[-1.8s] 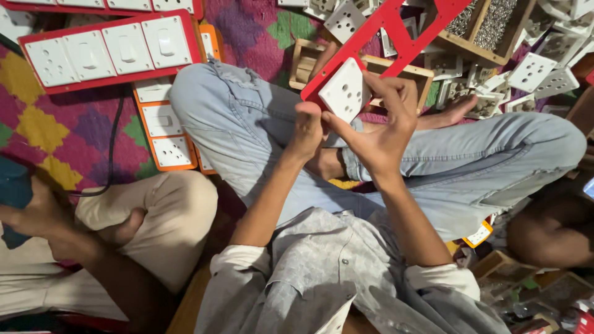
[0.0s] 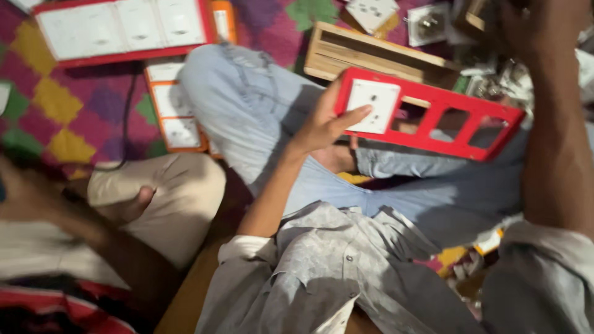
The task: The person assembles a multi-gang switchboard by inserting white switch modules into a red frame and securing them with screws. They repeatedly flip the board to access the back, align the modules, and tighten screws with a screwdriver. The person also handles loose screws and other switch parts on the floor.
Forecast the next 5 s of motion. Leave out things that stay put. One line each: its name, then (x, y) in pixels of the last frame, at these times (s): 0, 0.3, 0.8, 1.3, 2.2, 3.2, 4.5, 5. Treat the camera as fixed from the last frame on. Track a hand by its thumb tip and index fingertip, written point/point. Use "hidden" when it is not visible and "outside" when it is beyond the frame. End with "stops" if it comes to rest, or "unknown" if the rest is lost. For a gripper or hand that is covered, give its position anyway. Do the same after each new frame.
red frame with four cutouts: (427, 115) (430, 109) (425, 105) (424, 105) (387, 59) (362, 54) (307, 57) (307, 57)
white socket module: (370, 106) (372, 101) (369, 101) (368, 99) (339, 54) (274, 37) stops
left hand: (367, 109)/(363, 72) (377, 99)/(368, 52) (373, 87)/(379, 50) (374, 81)/(377, 50) (355, 53)/(317, 22) (365, 70)/(340, 39) unknown

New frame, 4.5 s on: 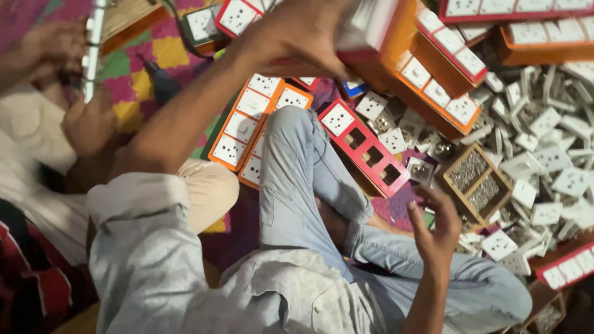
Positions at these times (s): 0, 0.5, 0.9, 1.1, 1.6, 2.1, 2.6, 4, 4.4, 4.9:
red switchboard panel with four white modules: hidden (386, 143) (364, 142) (372, 142) (449, 195) (409, 267) (396, 312) outside outside outside
long wooden switchboard box: hidden (380, 166) (353, 156) (357, 152) (367, 141) stops
right hand: (411, 205)/(428, 184) (403, 193)/(432, 180) (381, 186)/(414, 177) (384, 186)/(414, 179) (456, 238)/(493, 219) (453, 265)/(488, 240) (425, 312)/(461, 297) outside outside outside

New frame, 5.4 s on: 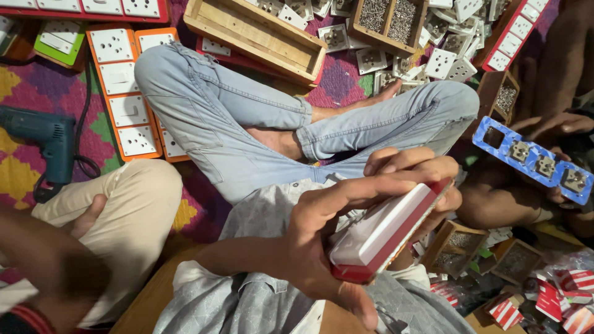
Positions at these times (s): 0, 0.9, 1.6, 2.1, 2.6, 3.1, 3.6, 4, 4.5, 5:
red switchboard panel with four white modules: (388, 229) (377, 214) (379, 209) (377, 202) (333, 168) (310, 147) (302, 146) (305, 144) (303, 149) (307, 150)
left hand: (363, 323)/(402, 187) (352, 298)/(401, 170) (353, 290)/(400, 166) (353, 279)/(392, 158) (313, 168)/(339, 115) (270, 119)/(314, 107) (262, 111)/(301, 107) (263, 106)/(307, 101) (266, 96)/(322, 97) (276, 103)/(324, 101)
right hand: (424, 222)/(430, 200) (403, 220)/(425, 191) (391, 218)/(426, 180) (406, 222)/(436, 165) (355, 117)/(369, 114) (337, 100)/(341, 83) (323, 95)/(321, 78) (324, 95)/(330, 82) unknown

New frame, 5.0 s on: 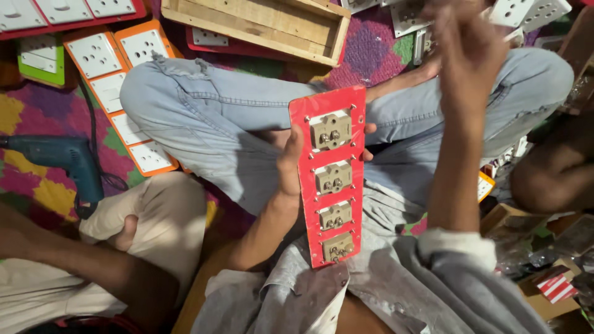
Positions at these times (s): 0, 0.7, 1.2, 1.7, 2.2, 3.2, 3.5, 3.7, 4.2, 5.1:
red switchboard panel with four white modules: (331, 178) (339, 186) (346, 194) (347, 198) (366, 214) (377, 230) (384, 233) (385, 236) (391, 256) (398, 248)
left hand: (289, 128)/(350, 107) (284, 153)/(344, 128) (300, 160)/(354, 129) (319, 173)/(343, 137) (354, 180)/(379, 158) (374, 200)/(393, 173) (390, 214)/(412, 173) (396, 218)/(416, 181) (402, 252)/(416, 181) (400, 248)/(411, 216)

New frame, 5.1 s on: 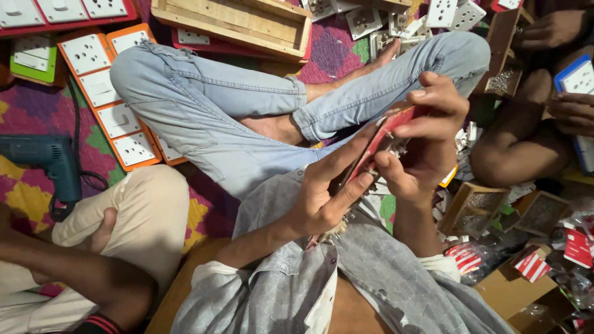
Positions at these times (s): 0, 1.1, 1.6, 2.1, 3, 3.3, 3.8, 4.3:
red switchboard panel with four white modules: (362, 172) (363, 171) (365, 169) (364, 168) (361, 164) (353, 151) (345, 149) (347, 150)
left hand: (366, 179)/(369, 142) (365, 177)/(365, 138) (363, 177)/(362, 140) (362, 177)/(360, 138) (356, 165)/(354, 123) (340, 149)/(348, 108) (315, 136)/(345, 121) (316, 140)/(344, 136)
right hand: (379, 159)/(401, 131) (380, 153)/(406, 124) (372, 153)/(388, 129) (375, 151)/(405, 123) (373, 152)/(430, 100) (411, 140)/(415, 79) (339, 151)/(347, 129) (334, 158)/(342, 129)

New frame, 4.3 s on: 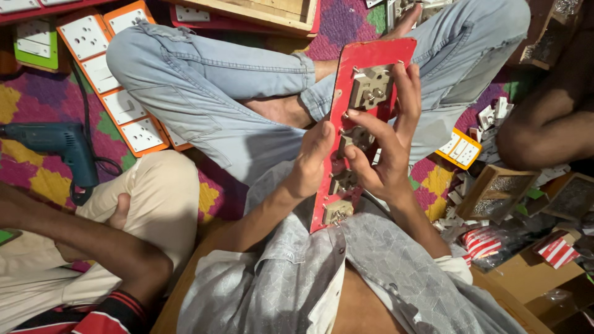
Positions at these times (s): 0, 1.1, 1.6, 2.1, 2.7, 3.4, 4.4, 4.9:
red switchboard panel with four white modules: (357, 135) (356, 132) (355, 132) (347, 132) (348, 129) (347, 130) (333, 120) (333, 128)
left hand: (324, 124)/(355, 119) (326, 120)/(349, 134) (323, 125)/(356, 115) (326, 117)/(345, 83) (334, 115)/(348, 77) (332, 114)/(348, 83) (298, 101)/(339, 86) (301, 110)/(332, 100)
right hand: (343, 143)/(352, 111) (328, 140)/(355, 103) (328, 149)/(358, 111) (331, 144)/(350, 101) (338, 142)/(361, 103) (349, 104)/(359, 97) outside (353, 111)/(360, 87)

